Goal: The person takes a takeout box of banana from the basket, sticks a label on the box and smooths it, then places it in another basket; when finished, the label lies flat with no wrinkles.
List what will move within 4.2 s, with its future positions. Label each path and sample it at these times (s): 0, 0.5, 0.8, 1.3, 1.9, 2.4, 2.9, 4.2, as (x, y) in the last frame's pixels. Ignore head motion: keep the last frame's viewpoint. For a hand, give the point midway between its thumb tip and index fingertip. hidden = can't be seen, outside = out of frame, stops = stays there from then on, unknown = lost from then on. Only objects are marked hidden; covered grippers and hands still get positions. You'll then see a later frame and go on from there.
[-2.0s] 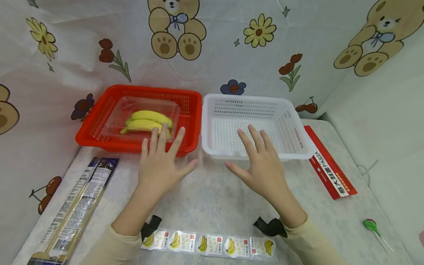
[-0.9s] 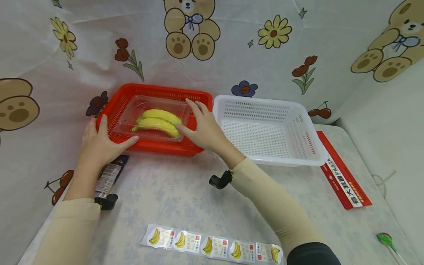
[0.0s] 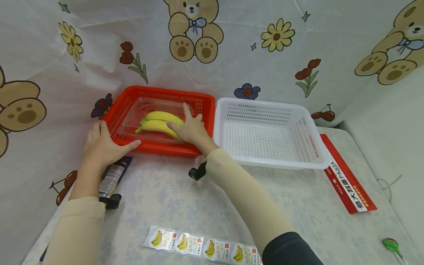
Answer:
clear plastic box of bananas: (157, 120) (157, 120) (158, 120) (158, 120) (157, 117) (159, 112) (159, 109) (176, 110)
right hand: (178, 113) (179, 114) (179, 113) (179, 112) (179, 108) (183, 102) (187, 99) (210, 99)

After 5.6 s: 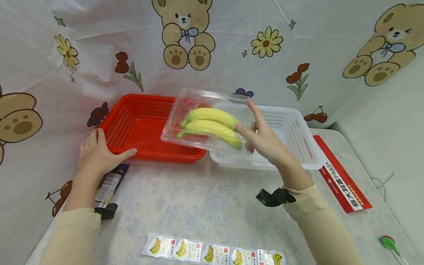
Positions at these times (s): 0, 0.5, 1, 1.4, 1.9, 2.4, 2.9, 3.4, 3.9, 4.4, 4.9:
clear plastic box of bananas: (209, 122) (217, 123) (223, 129) (225, 134) (226, 140) (225, 153) (223, 168) (225, 180) (228, 192) (235, 199) (244, 202)
left hand: (118, 138) (154, 111) (192, 120) (196, 124) (198, 133) (196, 148) (196, 165) (196, 181) (199, 193) (206, 200) (217, 204)
right hand: (244, 112) (254, 114) (259, 121) (262, 125) (263, 138) (263, 155) (262, 170) (262, 184) (266, 196) (269, 202) (277, 207)

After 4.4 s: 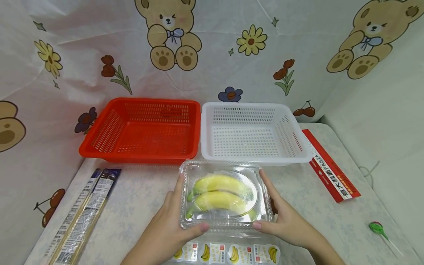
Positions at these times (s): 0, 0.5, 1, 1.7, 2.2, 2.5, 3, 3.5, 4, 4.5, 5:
clear plastic box of bananas: (226, 196) (235, 199) (245, 196) (251, 194) stops
left hand: (197, 199) (209, 202) (220, 199) (227, 193) (228, 192) (229, 192) (229, 191) (241, 202) (267, 256) (268, 262) (265, 260)
right hand: (261, 197) (268, 201) (276, 201) (282, 195) (283, 193) (283, 193) (282, 192) (288, 204) (288, 245) (280, 257) (278, 258)

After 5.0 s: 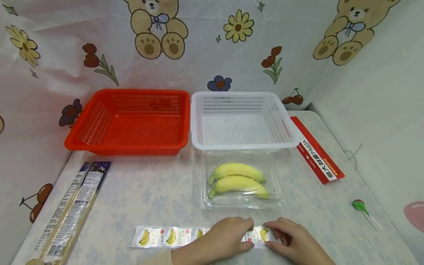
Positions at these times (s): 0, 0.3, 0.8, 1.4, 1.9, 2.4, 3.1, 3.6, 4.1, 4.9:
banana label sticker: (258, 235) (258, 234) (258, 233) (255, 232) (261, 233) (265, 231) (254, 198) (247, 178) (245, 171) (244, 172)
left hand: (256, 241) (256, 241) (257, 238) (257, 238) (260, 237) (267, 234) (249, 191) (243, 174) (242, 169) (241, 171)
right hand: (268, 238) (266, 239) (266, 238) (265, 234) (272, 234) (278, 229) (266, 202) (257, 178) (254, 172) (253, 172)

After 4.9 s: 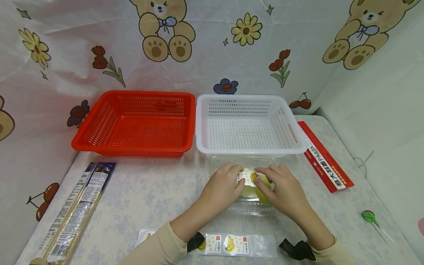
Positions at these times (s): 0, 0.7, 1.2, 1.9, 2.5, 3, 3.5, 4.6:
left hand: (246, 176) (241, 180) (241, 182) (241, 181) (243, 180) (238, 179) (225, 175) (222, 183)
right hand: (258, 178) (260, 182) (260, 184) (260, 186) (258, 183) (271, 171) (299, 140) (295, 135)

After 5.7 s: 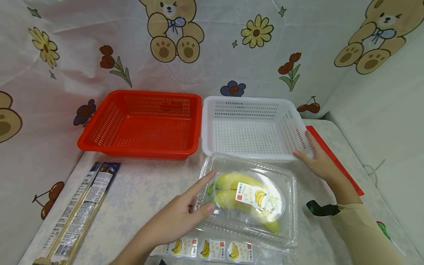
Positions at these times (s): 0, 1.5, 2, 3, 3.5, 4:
clear plastic box of bananas: (248, 201) (252, 123) (253, 129) stops
banana label sticker: (252, 196) (255, 113) (257, 120) (256, 125) stops
left hand: (217, 189) (230, 111) (238, 115) (237, 120) (233, 124) (238, 122)

